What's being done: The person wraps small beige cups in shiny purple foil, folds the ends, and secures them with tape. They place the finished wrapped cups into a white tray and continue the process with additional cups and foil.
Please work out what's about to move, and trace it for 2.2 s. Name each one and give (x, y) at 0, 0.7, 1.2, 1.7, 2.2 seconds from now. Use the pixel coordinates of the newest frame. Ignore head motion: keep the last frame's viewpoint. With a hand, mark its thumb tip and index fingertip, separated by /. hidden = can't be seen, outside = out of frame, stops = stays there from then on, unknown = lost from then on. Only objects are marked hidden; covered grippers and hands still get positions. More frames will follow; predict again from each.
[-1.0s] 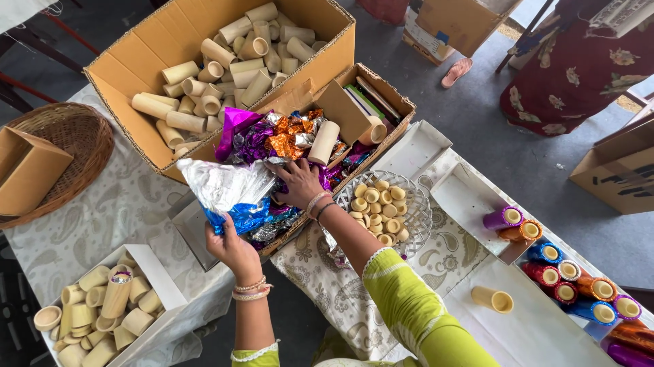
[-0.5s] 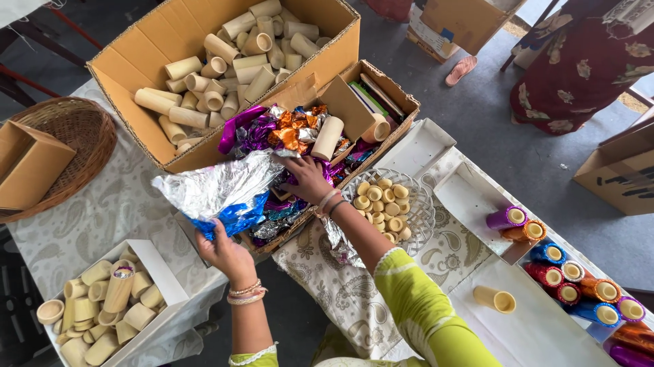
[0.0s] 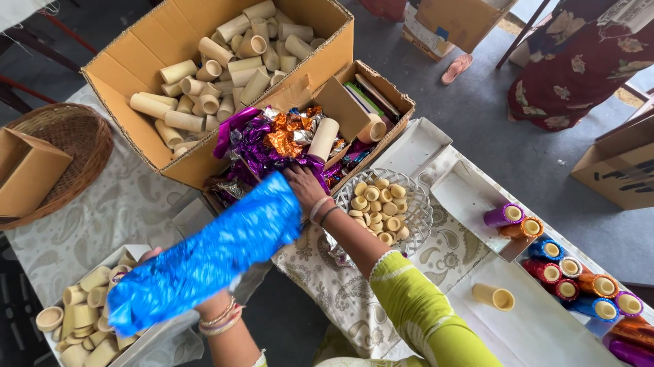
blue and silver foil sheet: (204, 257) (375, 268) (462, 287) (457, 314) (475, 314)
left hand: (178, 257)/(146, 258) (369, 235)/(358, 223) (458, 267)/(456, 249) (432, 279)/(435, 275) (433, 286)/(434, 277)
right hand: (289, 194)/(287, 187) (384, 297)/(393, 246) (453, 299)/(459, 287) (498, 310)/(495, 304) (457, 317)/(459, 313)

